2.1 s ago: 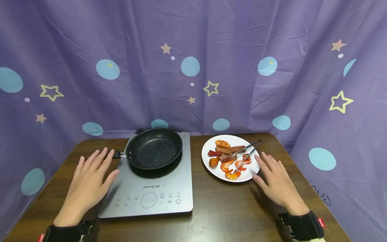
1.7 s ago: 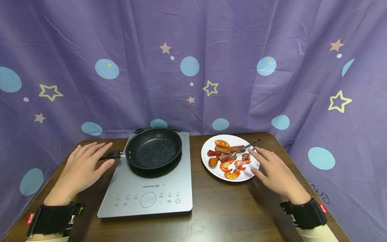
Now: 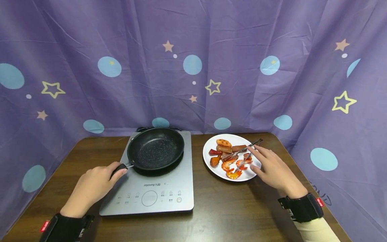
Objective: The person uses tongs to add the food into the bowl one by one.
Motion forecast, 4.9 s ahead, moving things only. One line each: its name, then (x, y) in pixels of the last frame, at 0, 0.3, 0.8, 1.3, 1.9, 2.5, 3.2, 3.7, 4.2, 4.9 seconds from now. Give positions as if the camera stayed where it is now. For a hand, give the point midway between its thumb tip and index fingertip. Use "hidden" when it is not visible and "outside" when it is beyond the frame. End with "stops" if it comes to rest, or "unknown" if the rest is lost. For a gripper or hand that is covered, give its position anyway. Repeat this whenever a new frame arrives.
metal tongs: (244, 153) (244, 153) (244, 153) (244, 153) (244, 154) (243, 158) (245, 150) (240, 152) (236, 151) (231, 152)
right hand: (245, 156) (245, 157) (246, 158) (248, 151) (241, 153) (241, 158) (245, 153) (241, 154) (233, 153) (228, 153)

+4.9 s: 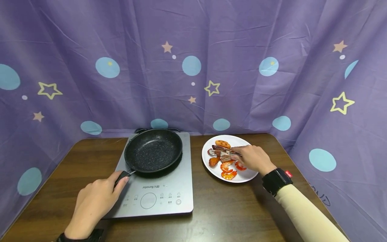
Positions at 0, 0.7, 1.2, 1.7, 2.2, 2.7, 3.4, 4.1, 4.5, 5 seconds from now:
metal tongs: (230, 153) (230, 152) (231, 151) (230, 152) (231, 151) (229, 150) (226, 147) (185, 138) (171, 143) (171, 144)
dark red meat piece: (212, 152) (212, 149) (213, 148) (212, 147) (212, 147) (214, 146) (212, 142) (174, 137) (161, 142) (159, 144)
right hand: (227, 154) (227, 154) (227, 154) (227, 156) (228, 155) (224, 154) (224, 151) (184, 142) (171, 146) (172, 147)

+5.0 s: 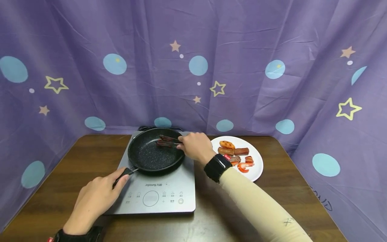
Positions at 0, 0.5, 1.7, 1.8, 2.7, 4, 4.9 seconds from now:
metal tongs: (175, 143) (178, 142) (200, 133) (206, 134) (241, 152) (233, 156) (234, 158)
orange chicken drumstick: (219, 164) (219, 164) (219, 164) (219, 164) (219, 164) (216, 157) (215, 155)
right hand: (176, 145) (179, 145) (203, 139) (209, 140) (244, 156) (232, 159) (232, 160)

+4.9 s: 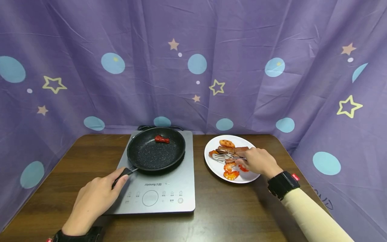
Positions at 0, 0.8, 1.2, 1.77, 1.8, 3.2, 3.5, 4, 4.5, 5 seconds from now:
metal tongs: (233, 157) (232, 152) (230, 147) (204, 138) (203, 138) (165, 143) (166, 142) (168, 143) (169, 142) (172, 142)
orange chicken drumstick: (214, 154) (214, 148) (210, 141) (185, 132) (183, 132) (147, 141) stops
right hand: (231, 159) (231, 154) (228, 149) (205, 140) (203, 140) (164, 146) (166, 145) (169, 146) (169, 145) (175, 145)

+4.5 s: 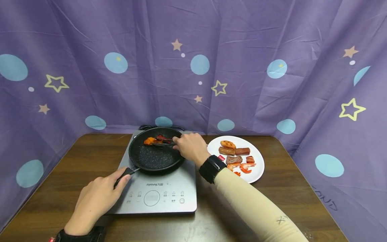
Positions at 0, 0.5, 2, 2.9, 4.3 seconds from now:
metal tongs: (171, 143) (174, 142) (246, 148) (240, 152) (238, 149)
right hand: (171, 145) (177, 145) (242, 150) (239, 155) (238, 152)

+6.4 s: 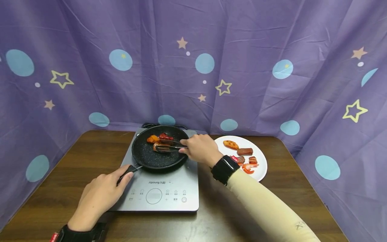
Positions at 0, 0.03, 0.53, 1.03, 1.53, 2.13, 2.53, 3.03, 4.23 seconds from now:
metal tongs: (174, 147) (173, 146) (165, 147) (162, 147) (164, 147) (165, 146) (166, 145) (199, 136) (248, 151)
brown rib piece: (161, 147) (160, 147) (152, 148) (150, 147) (151, 147) stops
right hand: (176, 148) (176, 149) (168, 150) (164, 148) (167, 148) (167, 148) (168, 147) (201, 139) (249, 153)

